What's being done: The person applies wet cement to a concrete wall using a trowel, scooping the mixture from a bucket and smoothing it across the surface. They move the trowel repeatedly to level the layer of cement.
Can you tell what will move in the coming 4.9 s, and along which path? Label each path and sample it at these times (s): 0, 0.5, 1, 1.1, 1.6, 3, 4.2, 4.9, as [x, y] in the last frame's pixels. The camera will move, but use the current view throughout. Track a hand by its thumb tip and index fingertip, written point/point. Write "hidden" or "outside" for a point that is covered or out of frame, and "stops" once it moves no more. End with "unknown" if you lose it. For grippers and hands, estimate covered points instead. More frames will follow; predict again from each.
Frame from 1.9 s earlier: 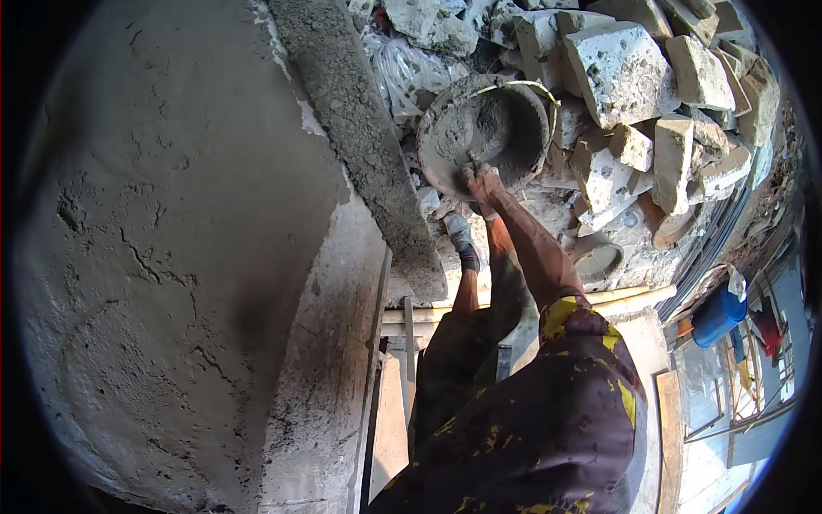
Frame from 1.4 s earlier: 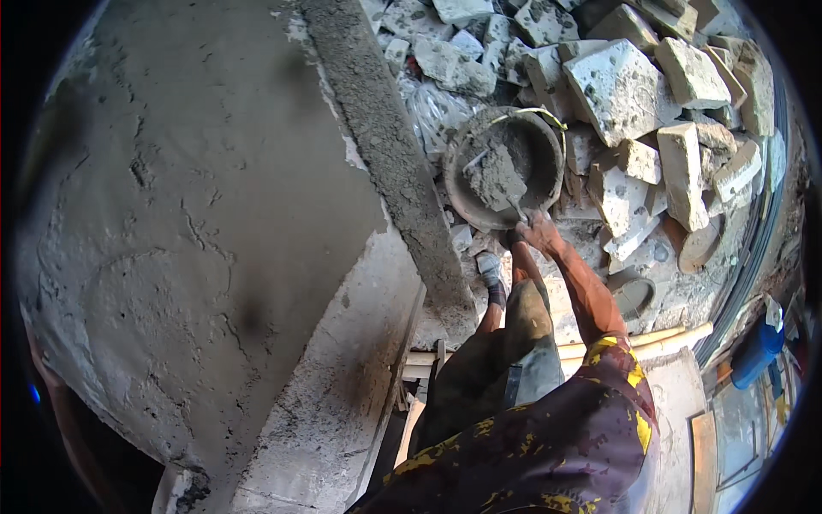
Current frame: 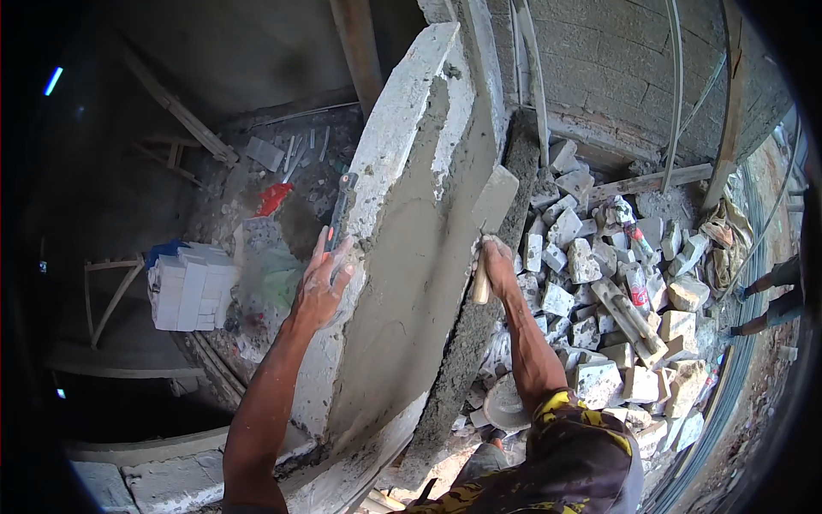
wooden-handled steel trowel: [488, 225] [448, 140] [407, 227] [391, 264] [453, 143] [538, 428] outside outside
left hand: [351, 267]/[346, 239] [352, 269]/[351, 240] [351, 262]/[352, 237] [350, 261]/[352, 235] [353, 265]/[352, 237] [352, 234]/[343, 205] [341, 254]/[319, 233] [402, 497]/[403, 493]
right hand: [482, 238]/[475, 247] [448, 147]/[450, 160] [408, 241]/[409, 258] [400, 274]/[402, 291] [454, 150]/[450, 169] [534, 436]/[530, 442] outside outside

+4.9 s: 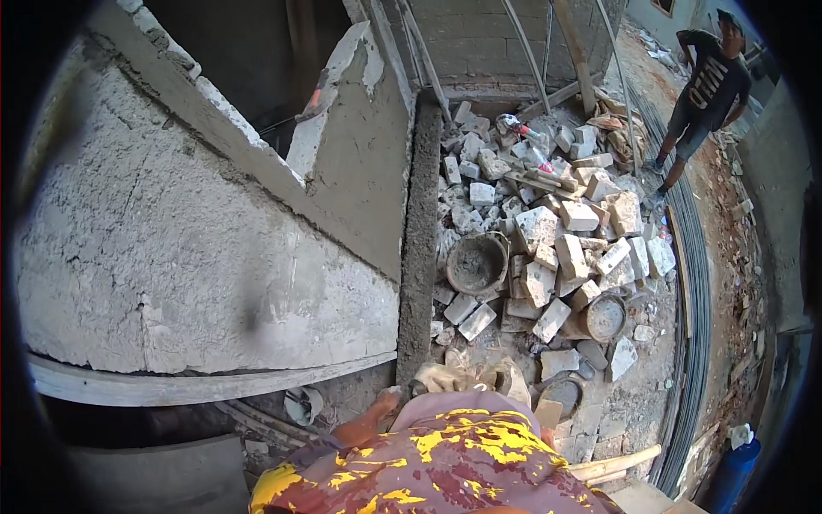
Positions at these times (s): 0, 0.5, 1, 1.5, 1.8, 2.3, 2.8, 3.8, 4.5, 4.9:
wooden-handled steel trowel: [547, 421] [580, 394] [581, 364] [626, 287] [535, 266] [499, 285] [499, 287] [510, 287] [484, 273] [458, 321]
cement bucket with yellow handle: [477, 265] [477, 265] [477, 265] [477, 265] [477, 265] [477, 265] [477, 265] [482, 277] [456, 281] [455, 289]
left hand: [400, 389]/[400, 391] [484, 375]/[474, 367] [390, 332]/[407, 319] [359, 261]/[386, 245] [410, 317]/[413, 318] [428, 348]/[427, 355] [446, 285]/[441, 286] [468, 266]/[466, 266] [444, 290]/[434, 284] [432, 311]/[415, 306]
right hand: [534, 428]/[536, 432] [575, 398]/[572, 403] [574, 377]/[571, 376] [615, 305]/[610, 304] [531, 289]/[538, 285] [499, 304]/[504, 296] [498, 303]/[504, 300] [517, 298]/[518, 296] [493, 290]/[492, 284] [461, 326]/[459, 323]

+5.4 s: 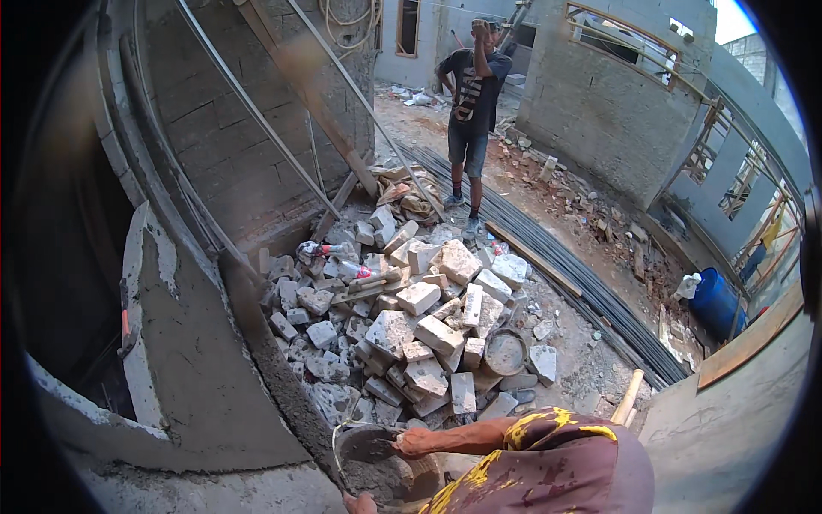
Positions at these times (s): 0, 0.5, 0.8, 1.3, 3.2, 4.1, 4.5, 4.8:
wooden-handled steel trowel: [381, 443] [416, 472] [429, 443] [395, 402] [273, 345] [255, 225] [181, 274] [231, 306]
cement bucket with yellow handle: [383, 466] [388, 457] [402, 417] [370, 383] [229, 316] [240, 348] [268, 387] [249, 359]
left hand: [371, 495]/[356, 489] [382, 489]/[366, 481] [395, 449]/[374, 439] [363, 430]/[347, 421] [242, 343]/[234, 354] [253, 374]/[244, 382] [275, 409]/[272, 412] [262, 384]/[252, 391]
right hand: [400, 455]/[399, 449] [436, 474]/[439, 464] [443, 442]/[434, 437] [423, 412]/[415, 407] [283, 339]/[279, 340] [263, 237]/[265, 243] [184, 291]/[191, 288] [242, 301]/[237, 296]

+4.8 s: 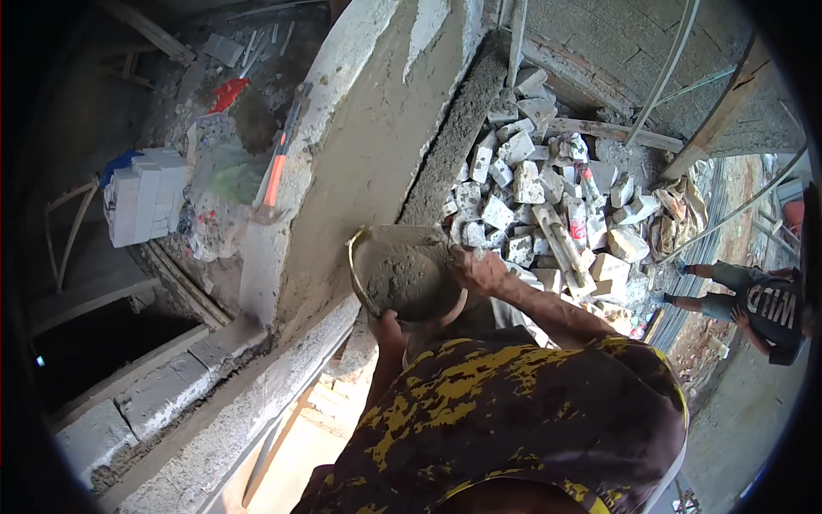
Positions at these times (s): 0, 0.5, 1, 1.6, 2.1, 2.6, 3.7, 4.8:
wooden-handled steel trowel: [439, 244] [450, 252] [482, 206] [434, 104] [456, 222] [460, 240] [433, 142] [494, 191]
cement bucket with yellow handle: [407, 275] [439, 230] [423, 222] [402, 276] [423, 249] [445, 213] [411, 275] [435, 203]
left hand: [394, 312]/[381, 294] [417, 271]/[404, 252] [404, 259]/[389, 245] [394, 313]/[383, 299] [408, 279]/[386, 264] [412, 253]/[400, 235] [404, 312]/[397, 304] [414, 236]/[402, 230]
right hand: [456, 254]/[456, 245] [478, 273]/[469, 273] [502, 233]/[496, 237] [421, 132]/[430, 131] [471, 249]/[467, 239] [488, 259]/[487, 253] [414, 191]/[424, 187] [507, 227]/[505, 226]

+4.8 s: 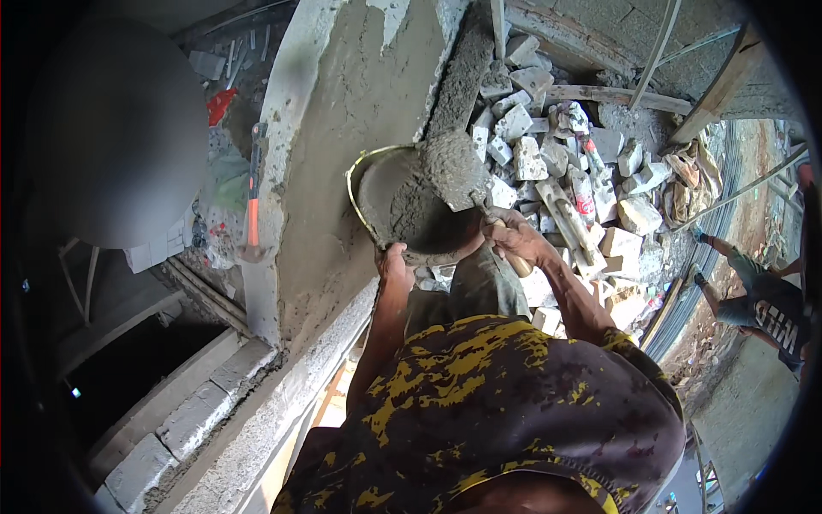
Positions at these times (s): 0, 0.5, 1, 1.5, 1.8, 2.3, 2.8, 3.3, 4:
wooden-handled steel trowel: [471, 197] [514, 85] [447, 245] [435, 241] [417, 270] [547, 139] [391, 59] [435, 228] [429, 260]
cement bucket with yellow handle: [421, 206] [409, 270] [417, 261] [413, 248] [413, 234] [413, 235] [404, 271] [424, 246] [423, 239]
left hand: [402, 243]/[392, 235] [399, 303]/[392, 297] [406, 297]/[397, 284] [395, 288]/[378, 264] [387, 283]/[375, 258] [393, 280]/[381, 264] [398, 314]/[384, 299] [400, 285]/[386, 263] [388, 284]/[381, 263]
right hand: [487, 235]/[488, 232] [478, 94]/[490, 97] [463, 260]/[458, 248] [460, 264]/[455, 259] [433, 290]/[430, 292] [545, 183]/[536, 175] [363, 99]/[375, 94] [457, 246]/[455, 242] [443, 288]/[444, 282]

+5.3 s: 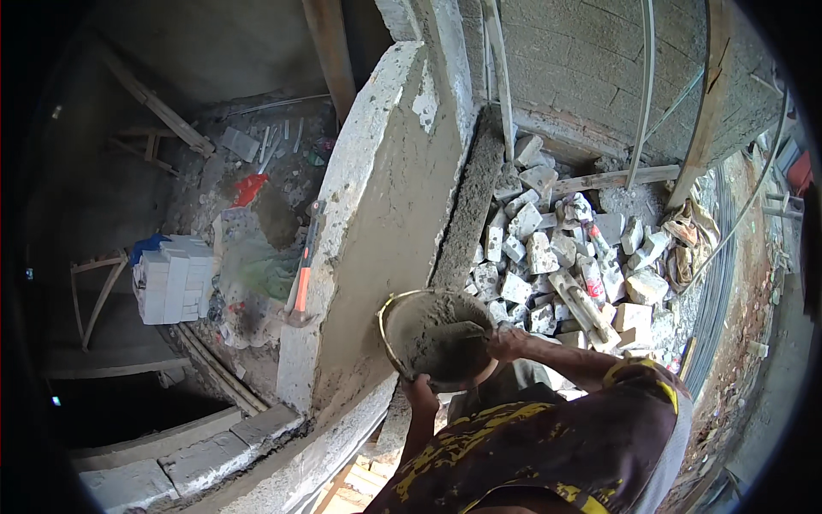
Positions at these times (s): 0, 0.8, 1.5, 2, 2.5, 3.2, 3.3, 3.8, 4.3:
wooden-handled steel trowel: [473, 332] [482, 309] [548, 246] [444, 153] [463, 302] [472, 302] [467, 320] [465, 304] [604, 176]
cement bucket with yellow handle: [439, 338] [466, 321] [448, 293] [431, 346] [464, 320] [452, 324] [454, 318] [457, 274] [440, 314]
left hand: [426, 377]/[417, 363] [438, 363]/[428, 340] [426, 331]/[406, 315] [419, 380]/[407, 372] [437, 355]/[425, 339] [425, 360]/[417, 337] [425, 357]/[418, 334] [425, 313]/[412, 290] [420, 349]/[407, 332]
right hand: [490, 348]/[487, 336] [486, 323]/[486, 320] [545, 269]/[540, 269] [444, 188]/[454, 183] [476, 327]/[474, 322] [483, 319]/[484, 312] [472, 344]/[471, 336] [477, 322]/[475, 327] [570, 169]/[575, 174]

